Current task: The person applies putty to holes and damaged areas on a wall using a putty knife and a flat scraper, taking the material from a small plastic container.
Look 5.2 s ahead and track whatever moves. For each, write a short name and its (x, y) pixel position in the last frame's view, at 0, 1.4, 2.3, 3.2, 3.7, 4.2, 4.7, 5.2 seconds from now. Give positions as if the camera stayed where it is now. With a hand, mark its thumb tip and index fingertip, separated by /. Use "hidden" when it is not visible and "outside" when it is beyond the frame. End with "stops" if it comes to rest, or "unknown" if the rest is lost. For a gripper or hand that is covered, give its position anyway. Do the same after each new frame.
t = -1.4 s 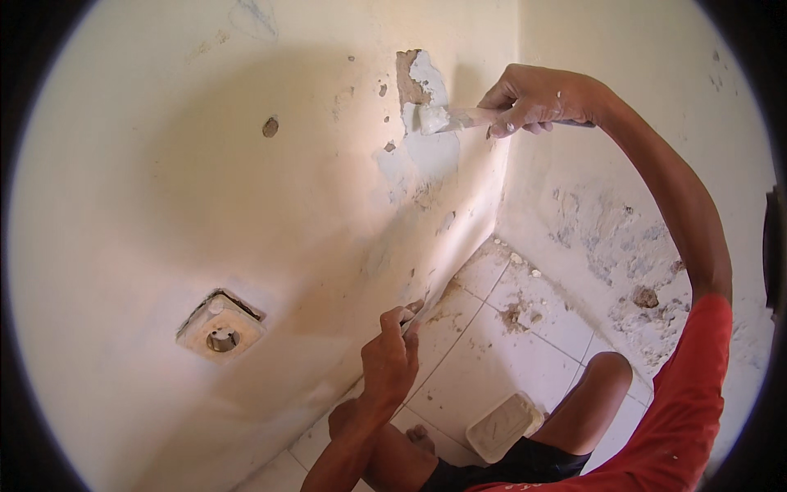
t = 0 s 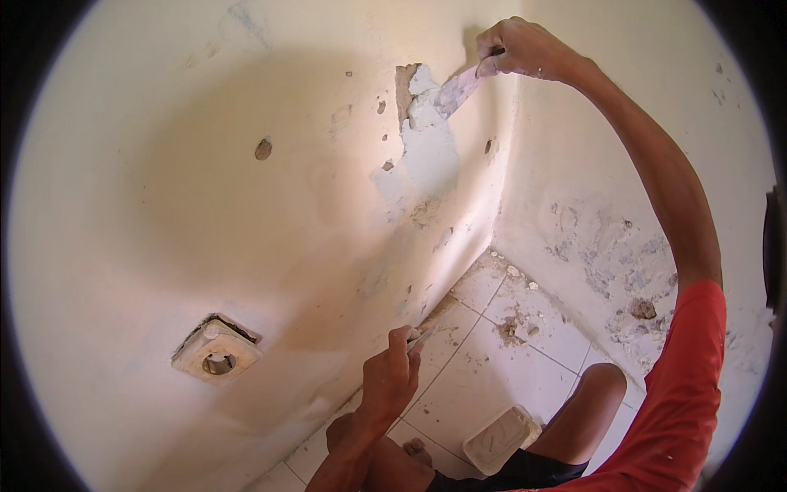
dark-handled putty knife: (477, 75) (484, 50) (470, 186) (447, 194) (411, 222) (422, 188) (432, 213) (428, 220)
wide flat green-stained scraper: (418, 338) (423, 344) (382, 347) (338, 360) (338, 361) (346, 360) (352, 358) (323, 362)
left hand: (420, 349)/(407, 331) (420, 354)/(411, 338) (376, 362)/(355, 350) (325, 389)/(296, 378) (322, 390)/(293, 377) (331, 389)/(304, 377) (336, 384)/(311, 375) (306, 389)/(282, 381)
right hand: (485, 72)/(495, 66) (507, 43)/(518, 40) (463, 184)/(459, 152) (441, 171)/(443, 147) (408, 227)/(411, 194) (414, 184)/(434, 158) (422, 212)/(449, 174) (423, 220)/(440, 185)

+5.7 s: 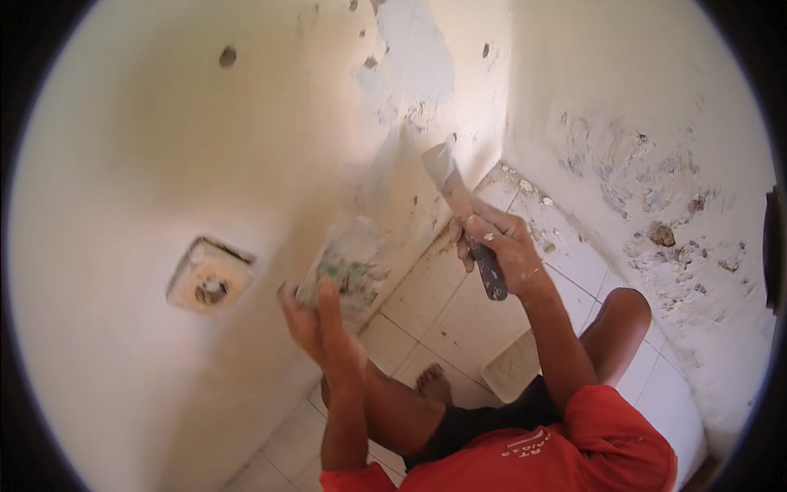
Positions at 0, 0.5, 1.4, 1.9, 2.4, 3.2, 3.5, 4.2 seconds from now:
dark-handled putty knife: (464, 212) (478, 244) (492, 277) (497, 174) (487, 137) (483, 132) (490, 133) (483, 119)
wide flat green-stained scraper: (347, 268) (409, 266) (407, 253) (379, 292) (433, 321) (431, 297) (414, 300) (422, 297)
left hand: (322, 281)/(308, 271) (381, 250)/(381, 236) (385, 275)/(382, 274) (361, 316)/(346, 312) (417, 359)/(402, 363) (411, 323)/(412, 313) (398, 327)/(401, 308) (403, 318)/(405, 309)
right hand: (471, 218)/(450, 210) (498, 259)/(474, 238) (511, 270)/(487, 269) (498, 171)/(485, 174) (485, 140)/(480, 130) (481, 132)/(480, 126) (493, 133)/(491, 129) (484, 119)/(481, 112)

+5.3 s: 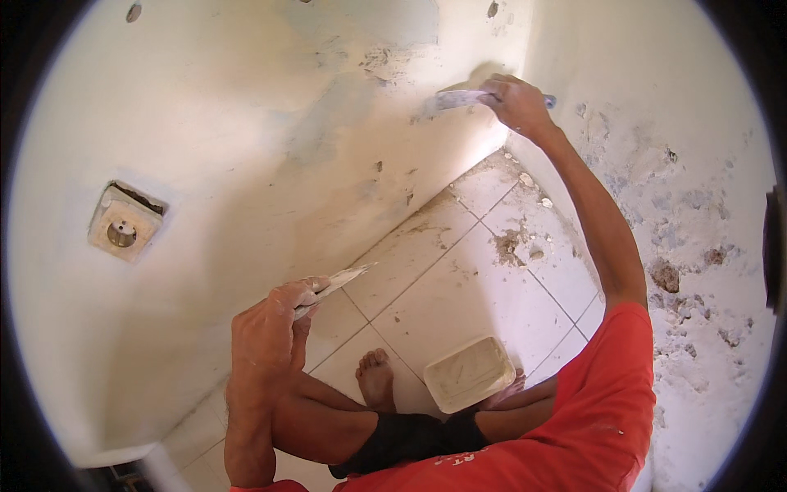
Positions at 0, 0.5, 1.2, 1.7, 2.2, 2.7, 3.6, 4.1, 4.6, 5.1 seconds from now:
dark-handled putty knife: (487, 97) (508, 109) (448, 206) (469, 196) (474, 185) (534, 85) (460, 135) (469, 135) (467, 142) (444, 167)
wide flat green-stained scraper: (330, 287) (310, 272) (351, 238) (330, 203) (347, 221) (306, 216) (286, 241) (276, 252) (278, 256) (272, 259)
left hand: (305, 306)/(301, 294) (293, 287)/(281, 271) (323, 224)/(319, 202) (310, 208)/(295, 196) (329, 245)/(318, 256) (304, 244)/(297, 252) (271, 266)/(255, 272) (263, 279)/(242, 274) (262, 283)/(242, 276) (258, 285)/(237, 278)
right hand: (481, 100)/(483, 94) (499, 108)/(502, 103) (444, 210)/(447, 214) (479, 200)/(489, 196) (487, 190)/(502, 191) (532, 99)/(543, 89) (449, 133)/(458, 131) (460, 132)/(468, 129) (464, 141)/(467, 141) (446, 162)/(445, 171)

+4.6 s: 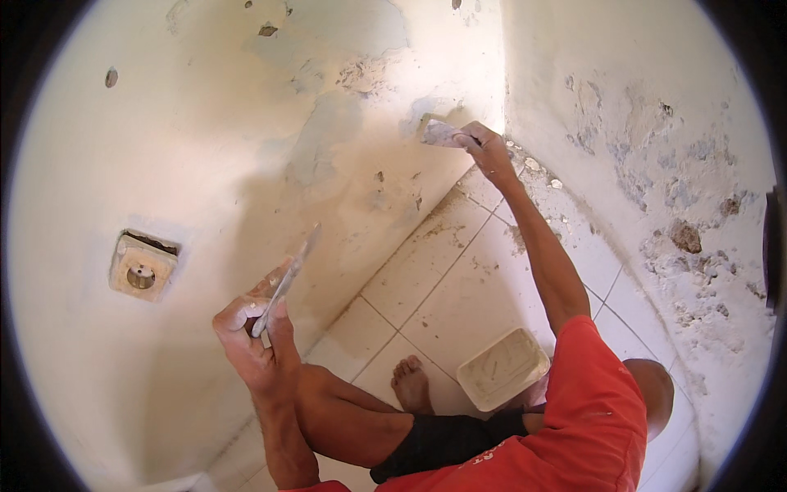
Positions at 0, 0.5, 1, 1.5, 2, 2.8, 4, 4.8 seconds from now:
dark-handled putty knife: (461, 138) (444, 166) (429, 173) (441, 178) (412, 236) (432, 220) (346, 216) (367, 212)
wide flat green-stained scraper: (287, 280) (282, 284) (267, 305) (271, 309) (325, 269) (270, 286) (220, 346) (226, 332)
left hand: (276, 308)/(255, 304) (271, 310)/(252, 306) (252, 332)/(234, 332) (256, 335)/(237, 334) (291, 265)/(292, 255) (237, 293)/(231, 280) (185, 358)/(187, 334) (189, 342)/(188, 319)
right hand: (457, 137)/(460, 136) (445, 161)/(446, 170) (429, 164)/(433, 150) (437, 173)/(438, 156) (410, 251)/(387, 228) (434, 222)/(425, 210) (335, 231)/(352, 200) (361, 212)/(374, 184)

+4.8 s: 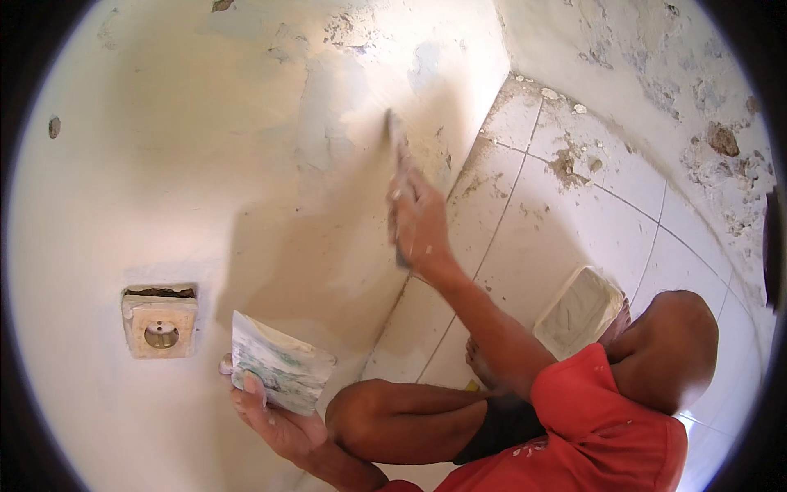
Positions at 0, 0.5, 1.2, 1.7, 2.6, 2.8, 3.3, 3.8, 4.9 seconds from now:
dark-handled putty knife: (401, 182) (420, 179) (442, 155) (459, 148) (457, 144) (460, 137) (458, 140) (429, 170) (434, 151)
wide flat green-stained scraper: (278, 363) (286, 373) (285, 371) (282, 344) (288, 356) (288, 336) (292, 325) (289, 332) (288, 348)
left hand: (239, 388)/(232, 361) (243, 393)/(235, 365) (246, 389)/(237, 360) (247, 366)/(235, 339) (253, 374)/(238, 344) (252, 363)/(240, 333) (254, 355)/(245, 325) (254, 356)/(243, 331) (255, 363)/(243, 338)
right hand: (395, 183)/(398, 150) (427, 170)/(424, 144) (441, 153)/(438, 136) (456, 142)/(452, 127) (457, 137)/(449, 125) (455, 130)/(443, 127) (456, 128)/(443, 133) (433, 155)/(426, 138) (436, 139)/(425, 133)

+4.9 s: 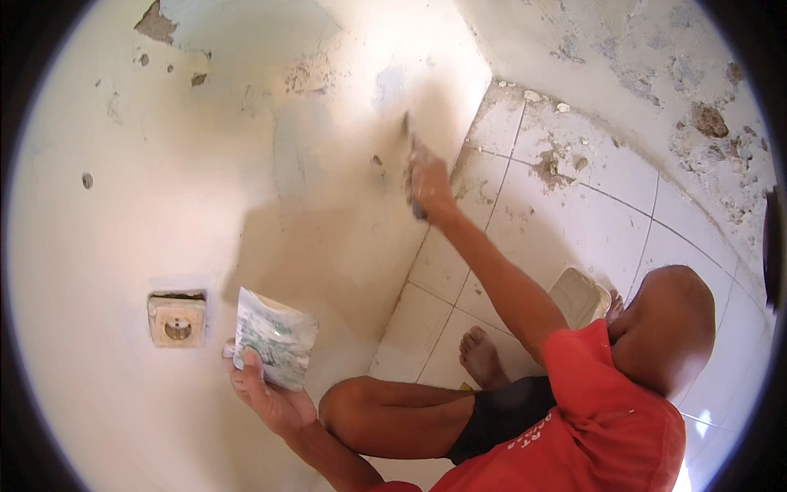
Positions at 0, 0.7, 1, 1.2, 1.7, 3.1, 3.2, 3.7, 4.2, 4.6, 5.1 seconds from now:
dark-handled putty knife: (413, 162) (433, 161) (461, 151) (424, 182) (373, 259) (404, 216) (429, 167) (405, 140) (348, 126) (376, 136) (364, 150)
wide flat green-stained scraper: (274, 339) (270, 321) (283, 300) (284, 287) (266, 284) (320, 267) (299, 292) (290, 301) (295, 327) (299, 331) (303, 336)
left hand: (246, 350)/(239, 331) (242, 338)/(238, 323) (257, 316)/(251, 305) (264, 307)/(256, 299) (260, 312)/(247, 308) (312, 306)/(292, 305) (298, 311)/(279, 310) (287, 326)/(270, 326) (291, 354)/(270, 355) (296, 356)/(275, 358) (299, 360)/(277, 360)
right hand: (413, 152)/(405, 146) (430, 144)/(419, 142) (459, 135)/(451, 129) (431, 171)/(417, 172) (381, 260)/(379, 272) (413, 211)/(403, 226) (439, 168)/(420, 177) (408, 146)/(389, 128) (351, 146)/(344, 105) (371, 153)/(368, 110) (363, 164)/(359, 122)

